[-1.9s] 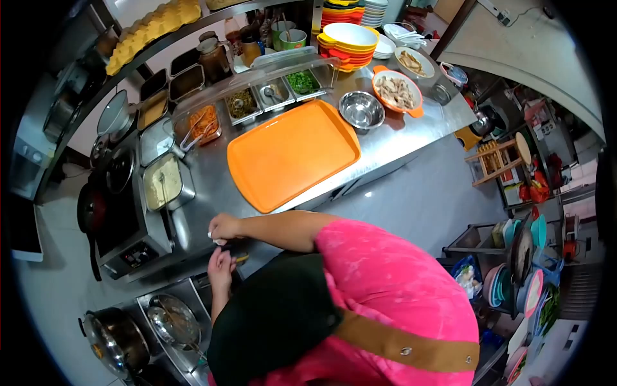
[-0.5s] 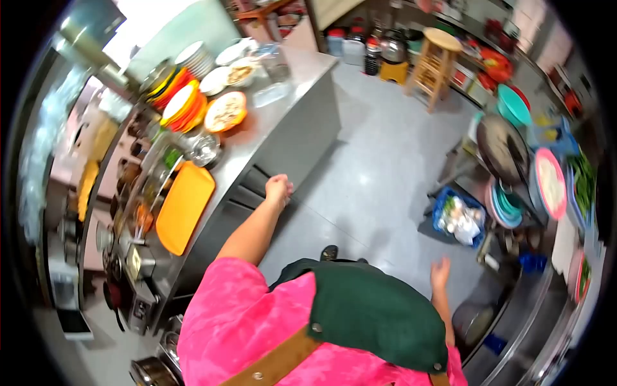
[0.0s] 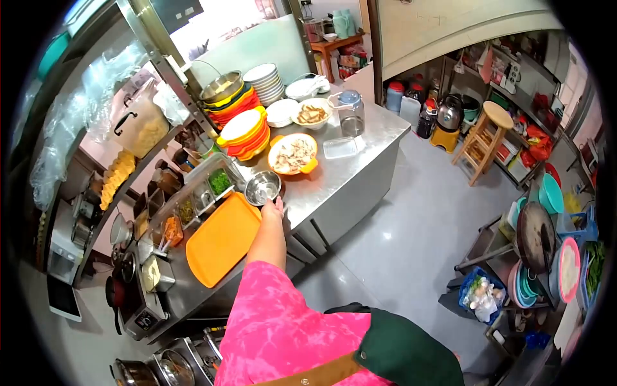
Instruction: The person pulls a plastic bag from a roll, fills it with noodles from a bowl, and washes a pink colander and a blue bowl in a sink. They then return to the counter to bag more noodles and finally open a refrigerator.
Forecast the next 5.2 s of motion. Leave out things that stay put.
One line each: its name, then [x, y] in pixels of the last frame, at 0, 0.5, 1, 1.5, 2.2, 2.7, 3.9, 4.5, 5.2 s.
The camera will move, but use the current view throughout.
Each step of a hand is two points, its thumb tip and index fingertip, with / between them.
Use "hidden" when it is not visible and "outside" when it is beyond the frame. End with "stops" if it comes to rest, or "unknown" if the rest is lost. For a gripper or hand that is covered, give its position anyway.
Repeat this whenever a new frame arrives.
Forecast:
small stainless steel bowl: [263, 188] [305, 200] [482, 301] hidden [450, 271] [281, 204] [264, 191] stops
clear plastic bag: hidden hidden hidden hidden hidden hidden hidden [380, 123] [406, 130]
left hand: [265, 197]/[272, 198] [296, 218]/[295, 218] [459, 302]/[461, 297] [504, 354]/[500, 353] [437, 282]/[431, 269] [278, 220]/[271, 218] [343, 197]/[330, 179] [350, 191]/[332, 186] [379, 156]/[376, 150]
right hand: [446, 348]/[445, 355] [426, 308]/[428, 305] [480, 318]/[485, 312] unknown

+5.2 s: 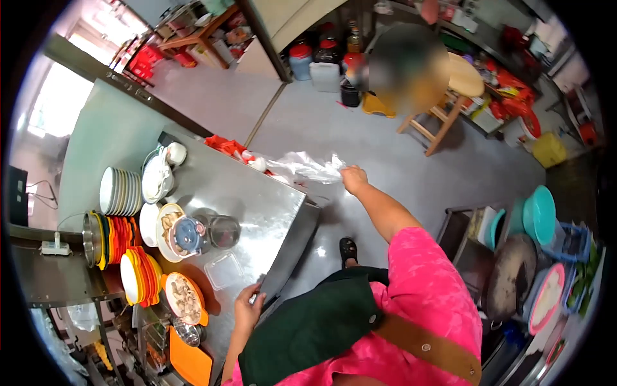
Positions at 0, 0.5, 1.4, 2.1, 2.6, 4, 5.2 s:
clear plastic bag: [308, 169] [374, 299] [510, 352] [523, 319] [535, 308] [542, 317] [563, 300]
left hand: [264, 296]/[258, 286] [362, 294]/[367, 288] [495, 331]/[502, 322] [530, 291]/[528, 295] [543, 309]/[545, 299] [546, 310]/[546, 305] [551, 316]/[550, 313]
right hand: [344, 180]/[345, 178] [384, 335]/[391, 333] [522, 369]/[526, 365] [541, 319]/[547, 311] [538, 293]/[550, 286] [557, 297]/[561, 286] [566, 277]/[564, 275]

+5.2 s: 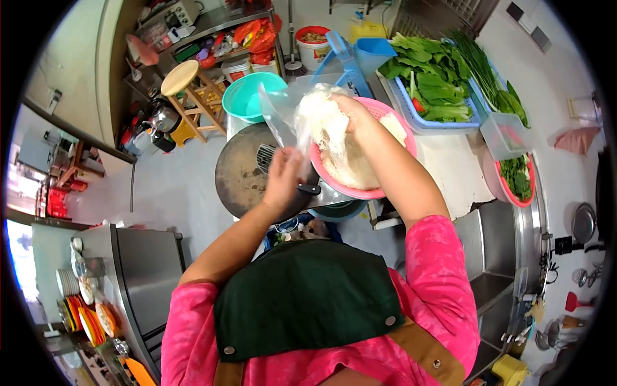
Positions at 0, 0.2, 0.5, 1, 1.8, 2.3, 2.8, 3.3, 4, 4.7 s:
clear plastic bag: [289, 121] [285, 135] [271, 149] [266, 152] [263, 149] [262, 152] [262, 153] [253, 162] [262, 153] [249, 153]
clump of white noodles: [323, 118] [294, 129] [267, 150] [263, 155] [263, 152] [263, 155] [261, 157] [252, 165] [261, 156] hidden
clump of white noodles: hidden hidden hidden hidden hidden hidden hidden hidden [363, 144] [261, 150]
left hand: [295, 155]/[297, 152] [283, 157]/[276, 138] [253, 157]/[243, 142] [245, 167]/[233, 148] [238, 166]/[225, 144] [239, 168]/[224, 148] [239, 170]/[223, 151] [240, 170]/[221, 150] [247, 170]/[228, 147] [242, 163]/[221, 135]
right hand: [320, 97]/[312, 101] [286, 113]/[288, 110] [279, 136]/[280, 132] [312, 138]/[303, 126] [379, 137]/[401, 124] [362, 185]/[372, 168] [335, 175]/[331, 141] [336, 176]/[328, 155] [372, 140]/[373, 124] [257, 154]/[264, 142]

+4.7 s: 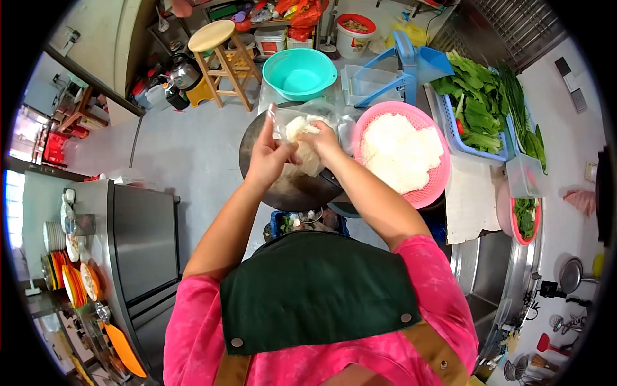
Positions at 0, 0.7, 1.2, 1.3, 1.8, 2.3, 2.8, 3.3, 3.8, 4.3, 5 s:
clear plastic bag: [303, 137] [302, 135] [309, 135] [311, 135] [314, 135] [318, 133] [319, 132] [318, 134] [314, 135] [309, 139] [305, 133]
clump of white noodles: hidden hidden hidden hidden hidden hidden hidden hidden [419, 153] [322, 107] [322, 120]
left hand: [293, 147]/[272, 109] [277, 143]/[258, 114] [289, 150]/[267, 114] [288, 150]/[268, 114] [287, 145]/[268, 113] [290, 146]/[270, 112] [290, 145]/[269, 113] [290, 146]/[271, 114] [282, 155]/[262, 121] [284, 150]/[264, 116] [268, 144]/[252, 115]
right hand: [299, 136]/[307, 125] [354, 139]/[349, 130] [360, 113]/[355, 104] [354, 93]/[351, 84] [376, 79]/[371, 72] [401, 181]/[428, 163] [410, 174]/[429, 160] [421, 176]/[405, 146] [430, 164]/[429, 143] [334, 119]/[328, 80] [388, 165]/[398, 133]

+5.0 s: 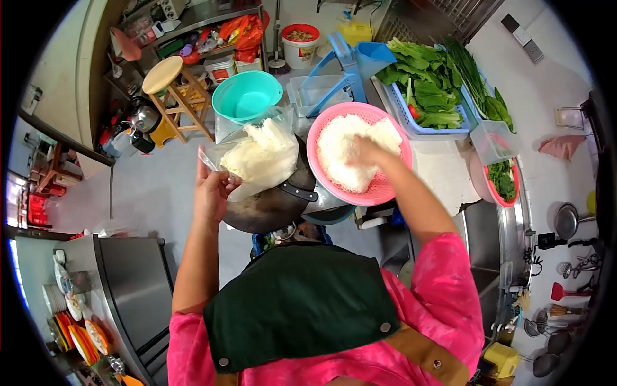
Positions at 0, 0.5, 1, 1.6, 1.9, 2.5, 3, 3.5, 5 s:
clear plastic bag: [255, 156] [261, 156] [262, 154] [256, 156] [252, 162] [253, 156] [259, 158] [254, 161] [244, 172]
clump of white noodles: hidden hidden hidden [374, 129] [282, 108] [240, 159] hidden hidden hidden
clump of white noodles: hidden hidden hidden hidden hidden hidden [378, 138] [349, 127] hidden
left hand: [222, 175]/[205, 150] [225, 179]/[209, 151] [227, 178]/[210, 151] [231, 190]/[210, 160] [235, 189]/[209, 158] [227, 188]/[203, 161] [228, 188]/[205, 161] [231, 192]/[206, 165] [231, 198]/[205, 172]
right hand: [348, 166]/[352, 133] [346, 179]/[354, 151] [382, 154]/[369, 143] [386, 133]/[384, 113] [298, 108]/[291, 86] [317, 133]/[322, 117] [385, 139]/[377, 125] [360, 134]/[362, 121] [264, 146]/[264, 141]

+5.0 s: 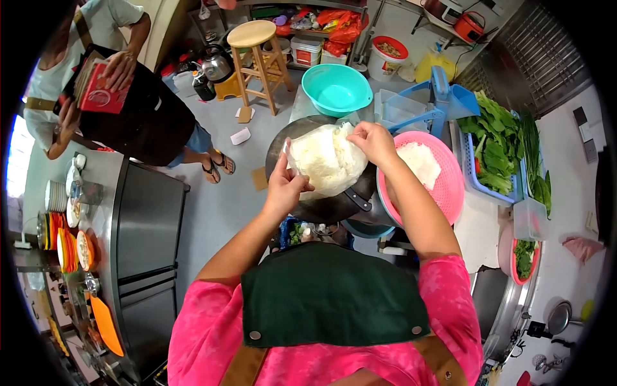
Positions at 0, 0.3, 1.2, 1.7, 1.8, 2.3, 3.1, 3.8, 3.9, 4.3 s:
clear plastic bag: [325, 159] [325, 159] [332, 162] [332, 162] [331, 161] [330, 164] [325, 164] [316, 171] [320, 171] [321, 174]
clump of white noodles: hidden hidden hidden [399, 185] [402, 188] [399, 166] [471, 157] [367, 116] [323, 135] [295, 159]
left hand: [306, 178]/[287, 143] [303, 172]/[284, 139] [291, 159]/[278, 130] [292, 161]/[276, 130] [289, 163]/[274, 132] [284, 170]/[269, 140] [285, 174]/[273, 141] [294, 179]/[275, 143] [296, 179]/[278, 143] [296, 177]/[281, 139]
right hand: [351, 144]/[352, 139] [362, 136]/[366, 133] [413, 175]/[411, 178] [402, 179]/[421, 181] [412, 173]/[419, 178] [396, 154]/[429, 161] [482, 157]/[472, 141] [360, 124]/[364, 96] [322, 153]/[325, 124] [305, 179]/[285, 149]

